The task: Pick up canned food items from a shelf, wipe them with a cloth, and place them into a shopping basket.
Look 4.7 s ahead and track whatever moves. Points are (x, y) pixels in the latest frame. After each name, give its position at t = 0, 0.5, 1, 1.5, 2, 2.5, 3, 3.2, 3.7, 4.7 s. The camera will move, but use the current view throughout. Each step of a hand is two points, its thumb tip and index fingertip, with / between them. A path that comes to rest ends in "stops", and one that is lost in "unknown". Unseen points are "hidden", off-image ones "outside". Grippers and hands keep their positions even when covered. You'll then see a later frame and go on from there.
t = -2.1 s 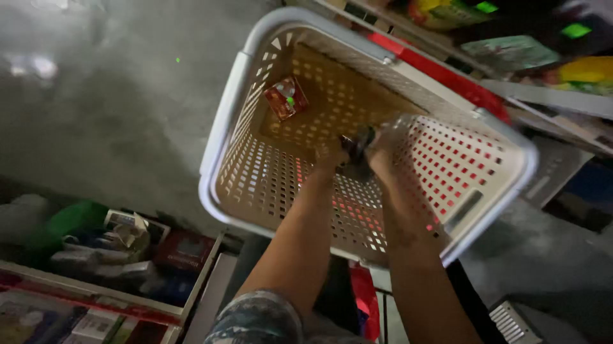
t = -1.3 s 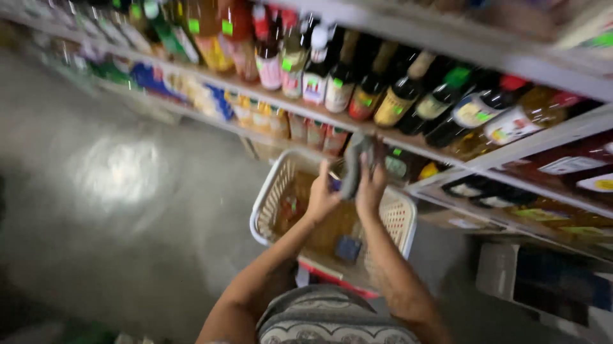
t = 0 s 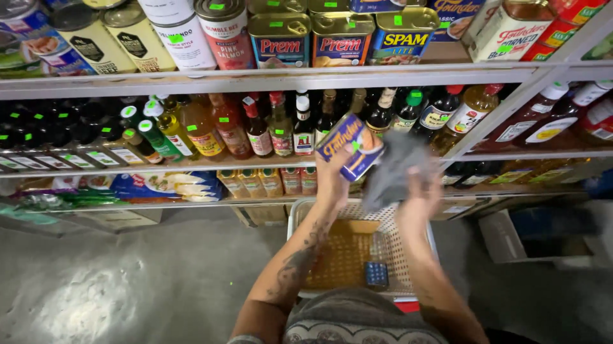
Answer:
grey cloth: (395, 170) (372, 154) (384, 155) (427, 152) (373, 180) (369, 179) (391, 155) (394, 166) (371, 166) (377, 158)
dark blue Founders Classic can: (351, 147) (364, 140) (375, 133) (387, 154) (364, 151) (347, 148) (376, 170) (371, 171) (349, 160) (376, 173)
left hand: (354, 145)/(339, 137) (380, 179)/(370, 161) (367, 159)/(368, 139) (355, 141)/(381, 141) (372, 132)/(378, 137) (353, 151)/(340, 149) (393, 193)/(357, 124) (391, 172)/(347, 122) (328, 145)/(342, 138) (395, 194)/(353, 127)
right hand: (409, 164)/(435, 157) (397, 157)/(403, 125) (371, 179)/(369, 159) (431, 152)/(436, 132) (385, 177)/(380, 146) (392, 173)/(389, 160) (389, 155)/(377, 135) (400, 169)/(390, 149) (358, 191)/(357, 168) (383, 155)/(373, 140)

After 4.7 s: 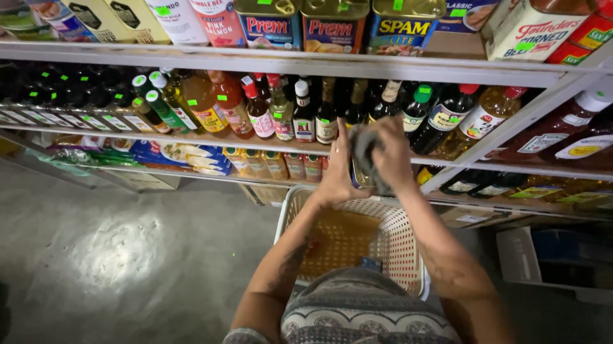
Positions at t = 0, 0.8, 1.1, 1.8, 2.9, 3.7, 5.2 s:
grey cloth: (367, 153) (427, 148) (369, 161) (440, 167) (469, 62) (462, 61) (461, 65)
dark blue Founders Classic can: (358, 167) (373, 155) (373, 177) (458, 106) (480, 5) (476, 6) (475, 1)
left hand: (375, 191)/(340, 118) (374, 172)/(364, 146) (372, 186)/(366, 169) (451, 129)/(437, 77) (458, 42)/(459, 37) (452, 49)/(446, 42) (452, 56)/(438, 54)
right hand: (374, 150)/(364, 133) (405, 155)/(421, 138) (383, 151)/(366, 136) (441, 142)/(473, 107) (483, 53)/(478, 46) (482, 41)/(480, 33) (480, 38)/(472, 36)

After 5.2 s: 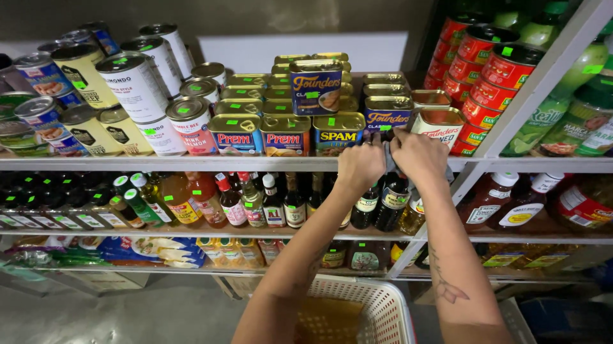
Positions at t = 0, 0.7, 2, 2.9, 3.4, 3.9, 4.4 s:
grey cloth: (390, 158) (390, 156) (355, 269) (383, 329) (327, 289) (268, 259) (283, 210)
light blue Founders Light can: hidden hidden (325, 318) (369, 336) (325, 314) (302, 281) (275, 241)
left hand: (382, 152)/(373, 150) (374, 155)/(380, 138) (347, 247)/(350, 238) (357, 324)/(357, 328) (323, 295)/(333, 299) (306, 265)/(295, 243) (264, 227)/(247, 230)
right hand: (397, 140)/(393, 137) (396, 139)/(393, 135) (353, 245)/(355, 233) outside/(359, 323) (329, 303)/(331, 265) (283, 251)/(274, 237) (297, 203)/(297, 191)

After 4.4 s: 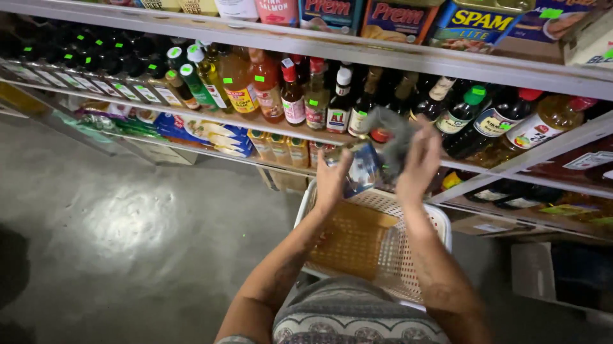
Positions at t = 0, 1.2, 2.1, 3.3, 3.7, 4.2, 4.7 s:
grey cloth: (393, 139) (432, 164) (431, 175) (425, 169) (432, 162) (439, 156) (431, 148)
light blue Founders Light can: (356, 168) (400, 170) (405, 191) (409, 167) (407, 158) (413, 171) (385, 158)
left hand: (351, 152)/(322, 151) (395, 162)/(393, 168) (409, 223)/(415, 180) (400, 143)/(397, 156) (429, 146)/(386, 133) (426, 208)/(410, 132) (357, 140)/(385, 138)
right hand: (416, 134)/(414, 118) (453, 147)/(450, 139) (422, 202)/(430, 160) (428, 143)/(435, 134) (408, 180)/(427, 156) (449, 154)/(441, 162) (434, 181)/(396, 202)

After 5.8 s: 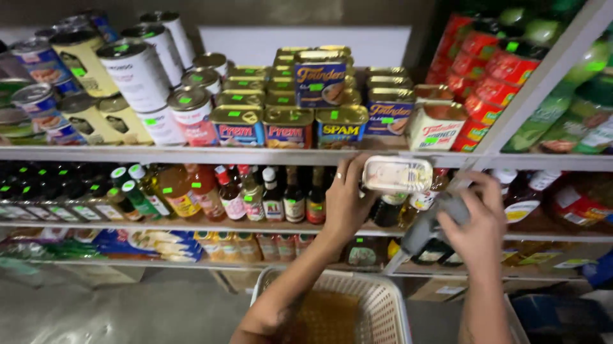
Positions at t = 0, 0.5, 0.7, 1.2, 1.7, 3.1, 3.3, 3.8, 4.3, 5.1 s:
grey cloth: (436, 220) (413, 161) (410, 156) (404, 161) (400, 161) (398, 167) (400, 167) (401, 162) (406, 163) (446, 118)
light blue Founders Light can: (397, 175) (405, 130) (400, 131) (399, 125) (397, 120) (399, 121) (398, 122) (400, 123) (393, 128) (438, 69)
left hand: (380, 189)/(369, 157) (402, 144)/(385, 106) (393, 146)/(386, 110) (397, 154)/(388, 137) (394, 154)/(388, 134) (395, 160)/(400, 120) (394, 159)/(396, 118) (391, 155)/(396, 117) (384, 141)/(384, 128) (364, 69)/(388, 26)
right hand: (444, 214)/(450, 189) (402, 149)/(429, 131) (404, 150)/(427, 134) (400, 154)/(415, 143) (398, 152)/(414, 133) (395, 151)/(408, 125) (394, 151)/(406, 125) (393, 152)/(413, 118) (402, 151)/(413, 116) (441, 81)/(469, 45)

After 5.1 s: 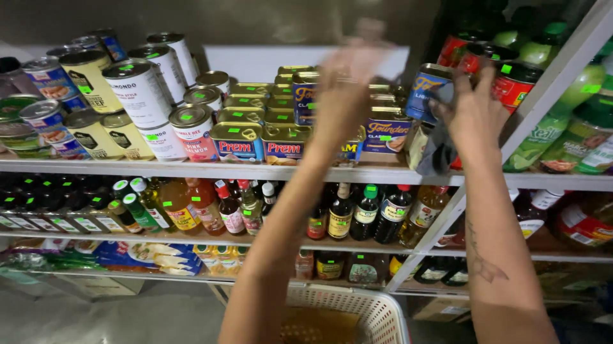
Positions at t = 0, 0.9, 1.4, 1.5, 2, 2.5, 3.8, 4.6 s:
grey cloth: (439, 139) (337, 243) (318, 246) (317, 242) (332, 257) (313, 253) (319, 265) (403, 185)
light blue Founders Light can: (429, 93) (438, 103) stops
dark blue Founders Classic can: (311, 98) (313, 256) (306, 265) (307, 261) (312, 260) (295, 255) (309, 276) (413, 144)
left hand: (359, 91)/(380, 53) (318, 261)/(299, 241) (297, 245)/(284, 247) (298, 244)/(287, 249) (302, 244)/(291, 247) (275, 240)/(304, 238) (323, 293)/(297, 229) (401, 157)/(386, 125)
right hand: (433, 103)/(458, 70) (333, 216)/(341, 205) (306, 240)/(315, 231) (307, 246)/(314, 244) (313, 256)/(322, 245) (320, 254)/(322, 241) (335, 259)/(320, 247) (406, 159)/(436, 138)

